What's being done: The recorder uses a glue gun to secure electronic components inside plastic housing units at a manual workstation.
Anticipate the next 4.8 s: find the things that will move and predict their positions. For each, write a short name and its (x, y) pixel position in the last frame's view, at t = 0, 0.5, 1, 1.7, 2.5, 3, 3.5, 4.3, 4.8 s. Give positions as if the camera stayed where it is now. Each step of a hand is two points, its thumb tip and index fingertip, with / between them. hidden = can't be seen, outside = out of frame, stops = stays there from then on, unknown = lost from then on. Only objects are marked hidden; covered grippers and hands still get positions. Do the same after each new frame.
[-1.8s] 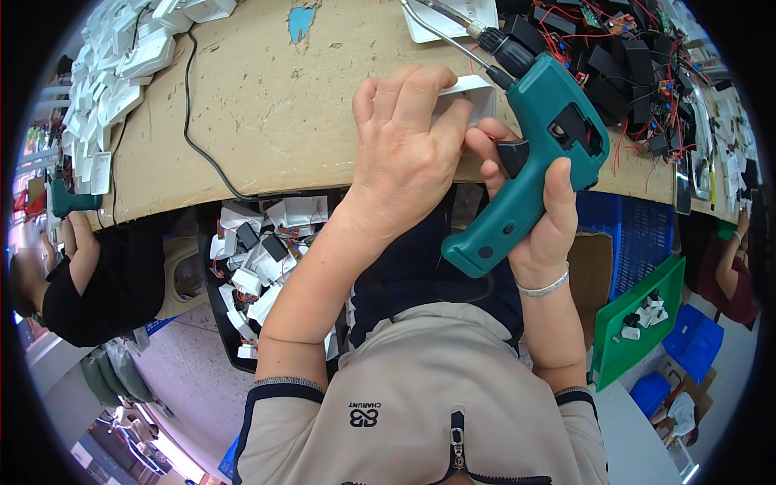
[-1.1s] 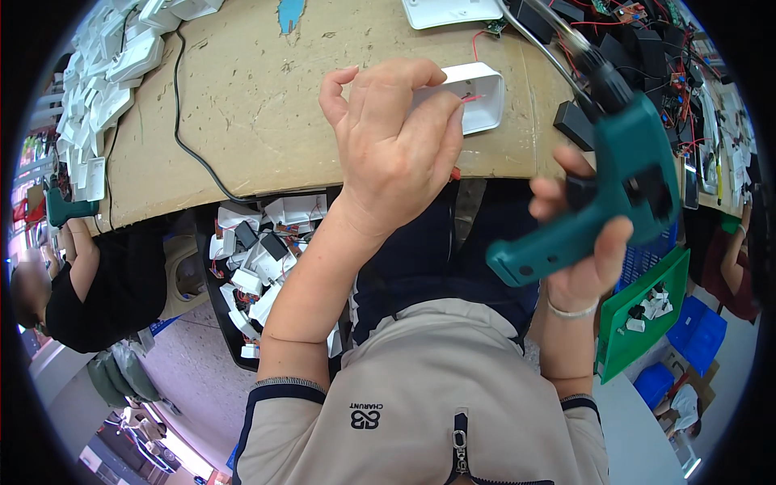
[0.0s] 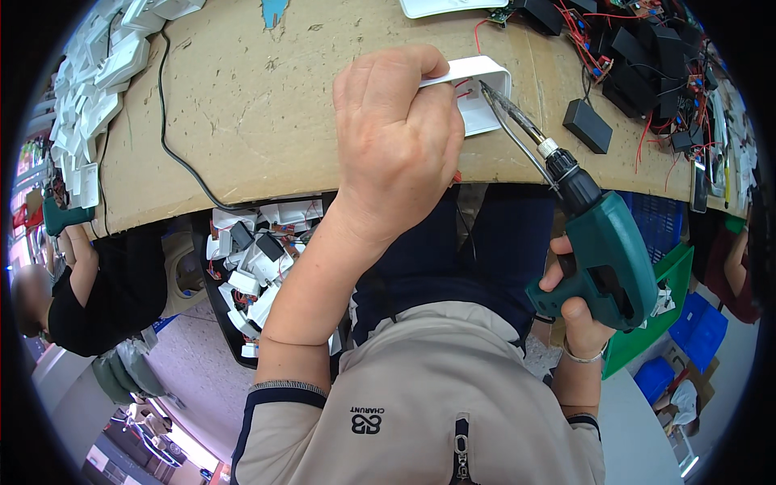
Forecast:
teal soldering gun: (600, 242) (599, 238) (598, 235) (598, 234) (599, 240) (606, 250) (612, 260) (626, 268) (629, 268)
white plastic housing with wired circuit board: (470, 97) (472, 97) (472, 96) (473, 95) (473, 94) (474, 94) (476, 94) (490, 88) (490, 84)

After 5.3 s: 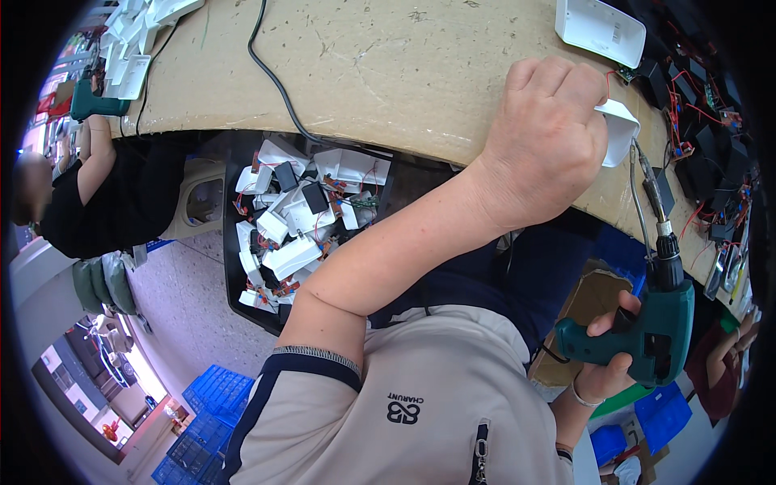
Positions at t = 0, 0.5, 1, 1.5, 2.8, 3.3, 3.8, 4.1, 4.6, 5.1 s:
teal soldering gun: (661, 320) (662, 320) (661, 334) (675, 372) (678, 317) (677, 315) (678, 314) (678, 312) (680, 309) (685, 308)
white plastic housing with wired circuit board: (612, 131) (613, 131) (607, 147) (536, 142) (606, 276) (615, 281) stops
left hand: (585, 131)/(583, 129) (585, 131)/(585, 127) (578, 146)/(588, 137) (519, 141)/(527, 128) (591, 279)/(602, 265) (602, 277)/(629, 250) (602, 261)/(626, 250) (606, 265)/(631, 254) (608, 268)/(629, 253) (615, 264)/(635, 256)
right hand: (624, 367)/(649, 293) (625, 364)/(651, 291) (620, 373)/(648, 302) (630, 430)/(642, 345) (606, 321)/(671, 280) (603, 313)/(673, 279) (604, 310)/(666, 271) (608, 311)/(671, 274) (617, 312)/(679, 276) (625, 311)/(688, 280)

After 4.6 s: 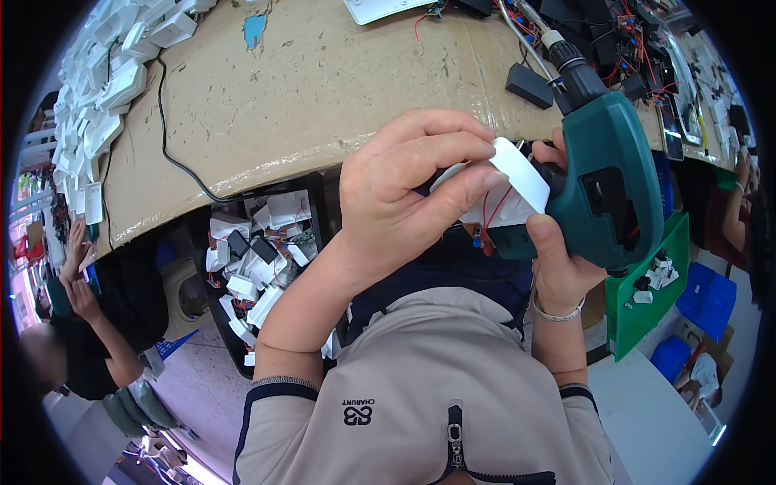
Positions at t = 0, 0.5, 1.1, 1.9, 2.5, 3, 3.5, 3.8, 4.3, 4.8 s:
teal soldering gun: (606, 170) (608, 165) (605, 159) (598, 148) (596, 145) (590, 145) (588, 139) (591, 134) (587, 131) (581, 125)
white plastic housing with wired circuit board: (498, 186) (496, 185) (498, 187) (492, 186) (489, 187) (487, 190) (484, 188) (485, 185) (480, 185) (477, 183)
left hand: (480, 177)/(484, 149) (481, 169)/(486, 147) (474, 161)/(476, 148) (476, 162)/(470, 146) (475, 158)/(469, 145) (469, 156)/(466, 145) (471, 161)/(466, 140) (465, 153)/(467, 135) (466, 154)/(461, 137) (448, 152)/(453, 128)
right hand: (526, 213)/(587, 140) (533, 207)/(598, 137) (535, 201)/(592, 136) (531, 193)/(588, 128) (532, 188)/(587, 128) (530, 185)/(581, 127) (530, 179)/(577, 123) (536, 175)/(579, 117) (529, 175)/(574, 115) (532, 167)/(567, 110)

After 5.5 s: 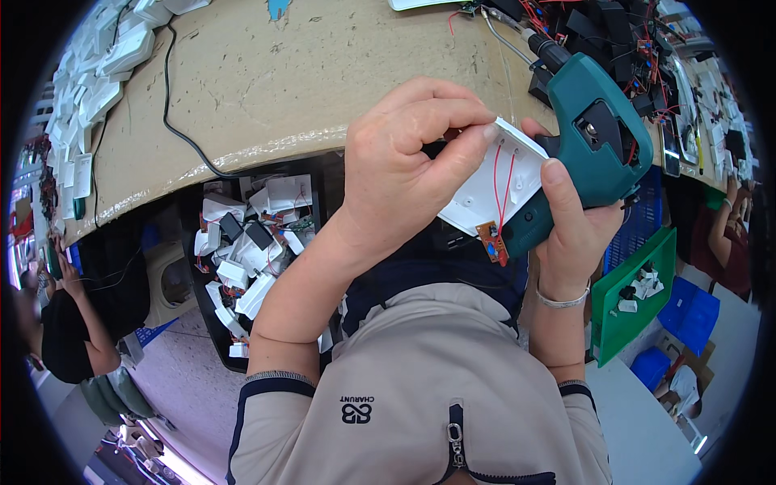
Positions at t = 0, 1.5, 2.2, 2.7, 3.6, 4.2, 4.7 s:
teal soldering gun: (592, 126) (604, 128) (597, 153) (589, 161) (583, 161) (578, 159) (587, 158)
white plastic housing with wired circuit board: (493, 177) (497, 167) (470, 178) (466, 190) stops
left hand: (481, 135)/(484, 120) (486, 166)/(492, 116) (456, 140)/(462, 125) (482, 153)/(483, 139) (475, 143)/(482, 141) (478, 149)/(480, 143) (485, 162)/(487, 143)
right hand: (550, 159)/(574, 116) (551, 162)/(587, 113) (523, 185)/(579, 128) (513, 190)/(576, 132) (513, 186)/(570, 133) (509, 187)/(562, 131) (510, 188)/(569, 131)

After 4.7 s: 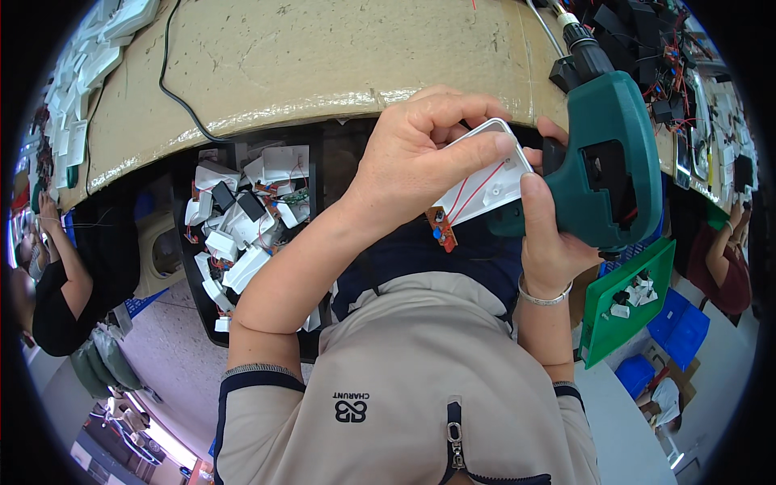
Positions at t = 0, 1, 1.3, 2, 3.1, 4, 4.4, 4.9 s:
teal soldering gun: (609, 153) (614, 150) (638, 162) (630, 167) (605, 139) (590, 132) (582, 126) (619, 155)
white plastic housing with wired circuit board: (481, 171) (486, 167) (507, 158) (518, 156) (506, 161) (483, 189) (488, 186) (437, 173)
left hand: (500, 142)/(503, 124) (486, 139)/(500, 116) (499, 155)/(508, 112) (499, 176)/(520, 144) (497, 180)/(514, 143) (487, 162)/(483, 124) (495, 174)/(495, 136) (417, 136)/(421, 109)
right hand: (524, 174)/(592, 122) (525, 172)/(590, 117) (546, 168)/(607, 122) (541, 175)/(587, 142) (528, 164)/(551, 145) (522, 165)/(573, 127) (538, 156)/(561, 146) (559, 170)/(601, 136)

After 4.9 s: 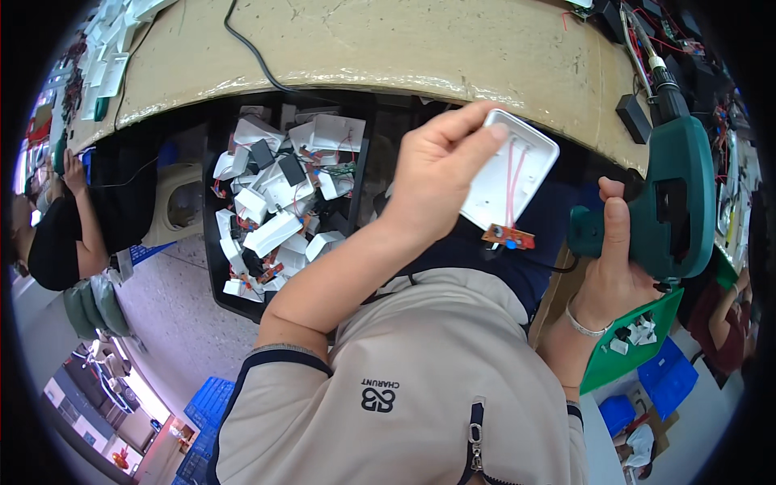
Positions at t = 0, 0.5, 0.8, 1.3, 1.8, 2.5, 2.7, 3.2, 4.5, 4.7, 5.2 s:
teal soldering gun: (671, 194) (683, 213) (687, 227) (682, 194) (689, 228) (687, 274) (687, 269) (685, 268) (692, 248) (692, 246) (689, 181)
white plastic housing with wired circuit board: (508, 172) (499, 179) (411, 193) (230, 295) hidden hidden hidden hidden hidden hidden hidden
empty white plastic housing: (580, 4) (580, 4) (580, 4) (580, 4) (580, 4) outside (564, 26) (572, 53) stops
circuit board with red wires and black battery: hidden hidden hidden hidden hidden hidden hidden hidden outside outside (438, 9)
left hand: (498, 132)/(503, 108) (489, 130)/(500, 111) (385, 144)/(407, 119) (208, 279)/(211, 268) (303, 264)/(303, 248) outside (547, 3)/outside (600, 14)/outside outside outside (470, 5)/(471, 2)
right hand: (620, 195)/(659, 174) (626, 209)/(670, 181) (636, 222)/(674, 193) (640, 192)/(669, 163) (646, 228)/(687, 193) (657, 273)/(682, 241) (659, 268)/(683, 237) (653, 266)/(676, 234) (658, 250)/(686, 214) (655, 249)/(685, 211) (662, 197)/(669, 150)

